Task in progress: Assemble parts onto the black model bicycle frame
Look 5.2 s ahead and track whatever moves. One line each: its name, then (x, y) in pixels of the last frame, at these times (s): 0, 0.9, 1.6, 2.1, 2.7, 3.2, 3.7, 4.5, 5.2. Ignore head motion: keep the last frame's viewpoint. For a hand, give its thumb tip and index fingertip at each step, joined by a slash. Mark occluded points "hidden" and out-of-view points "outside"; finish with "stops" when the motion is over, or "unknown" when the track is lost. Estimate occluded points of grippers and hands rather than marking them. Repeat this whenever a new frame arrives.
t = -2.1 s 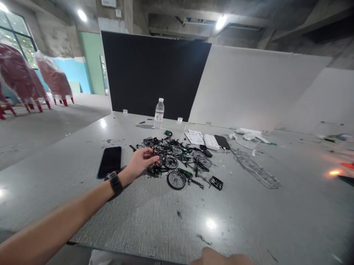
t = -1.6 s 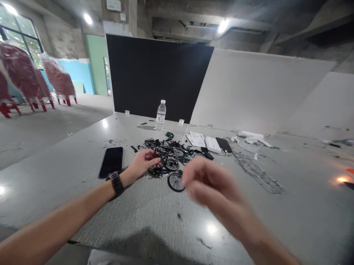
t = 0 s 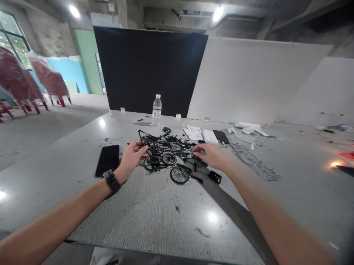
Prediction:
black model bicycle frame: (145, 140) (147, 140) (146, 139) (147, 140) (137, 136) stops
left hand: (150, 145)/(146, 145) (151, 146)/(148, 146) (151, 147)/(148, 146) (154, 149)/(151, 148) (143, 140)/(139, 141) (142, 140)/(139, 140) (142, 141)/(140, 140) stops
right hand: (193, 152)/(192, 153) (187, 156)/(185, 157) (167, 142)/(169, 144) (174, 146)/(176, 149) (182, 151)/(182, 153) (165, 137)/(166, 137) (163, 136)/(165, 135) (171, 135)/(173, 142) (185, 155)/(182, 155)

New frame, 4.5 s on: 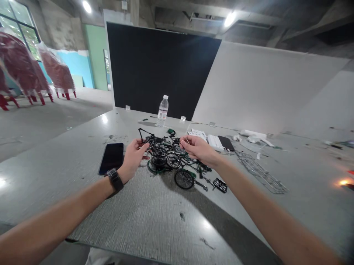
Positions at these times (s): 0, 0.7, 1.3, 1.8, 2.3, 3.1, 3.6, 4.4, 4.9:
black model bicycle frame: (145, 137) (147, 137) (147, 138) (147, 138) (147, 138) (134, 128) stops
left hand: (151, 142)/(147, 142) (152, 143)/(148, 143) (152, 143)/(148, 143) (151, 144)/(148, 144) (151, 144)/(148, 143) (138, 131)/(134, 132) stops
right hand: (180, 139)/(181, 145) (190, 159)/(187, 159) (189, 159)/(184, 157) (193, 150)/(192, 146) (194, 151)/(192, 147) (187, 153)/(185, 156) (186, 154)/(185, 154) (158, 139)/(159, 136) (157, 131)/(158, 136)

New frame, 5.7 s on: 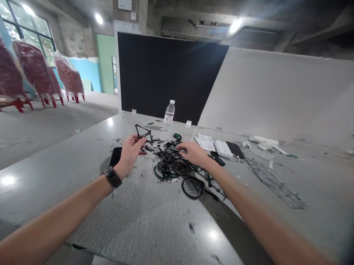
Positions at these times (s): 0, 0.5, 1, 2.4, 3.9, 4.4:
black model bicycle frame: (144, 133) (145, 134) (148, 136) (150, 137) (155, 140) (158, 147)
left hand: (148, 137)/(144, 138) (149, 139)/(145, 139) (153, 141)/(148, 142) (154, 142)/(149, 143) (158, 147)/(153, 146) (163, 153)/(159, 152)
right hand: (181, 152)/(176, 150) (177, 163)/(174, 162) (173, 174)/(169, 177) (205, 152)/(204, 159) (198, 163)/(198, 168) (198, 168)/(197, 170)

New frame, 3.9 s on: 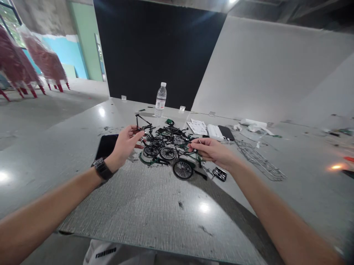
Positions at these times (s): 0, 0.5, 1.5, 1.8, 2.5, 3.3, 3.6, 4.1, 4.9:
black model bicycle frame: (144, 124) (148, 131) (155, 137) (158, 141) stops
left hand: (146, 131)/(142, 131) (152, 137)/(149, 137) (162, 145)/(157, 144) (163, 148)/(161, 146) stops
right hand: (189, 145)/(189, 151) (190, 151)/(189, 153) (178, 147)/(178, 148) (178, 147)/(177, 148) (183, 146)/(179, 147) (191, 153)/(191, 155) (190, 151)/(191, 153) (188, 153)/(191, 154) (187, 143)/(189, 146)

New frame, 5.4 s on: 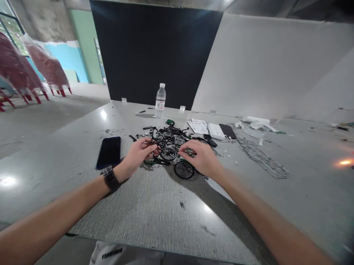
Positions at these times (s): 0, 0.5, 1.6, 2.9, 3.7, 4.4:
black model bicycle frame: (153, 138) (145, 131) (150, 134) stops
left hand: (159, 145)/(155, 143) (149, 137)/(146, 137) (156, 140)/(152, 141) (152, 138)/(148, 138) (154, 140)/(150, 140) (156, 142)/(151, 141)
right hand: (181, 151)/(180, 154) (179, 153)/(177, 155) (177, 138)/(171, 135) (164, 140)/(162, 141) (179, 136)/(179, 140) (185, 145)/(184, 139)

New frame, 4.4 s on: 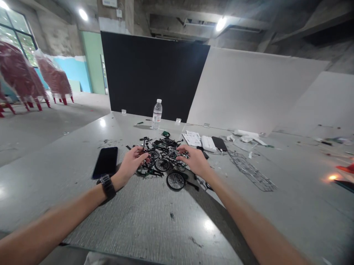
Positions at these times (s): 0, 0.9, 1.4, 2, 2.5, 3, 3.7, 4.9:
right hand: (177, 157)/(176, 151) (169, 158)/(172, 152) (187, 144)/(188, 142) (189, 157)/(187, 156) (188, 157)/(185, 156) (182, 159)/(182, 160) (170, 146)/(170, 147) (180, 144)/(177, 143)

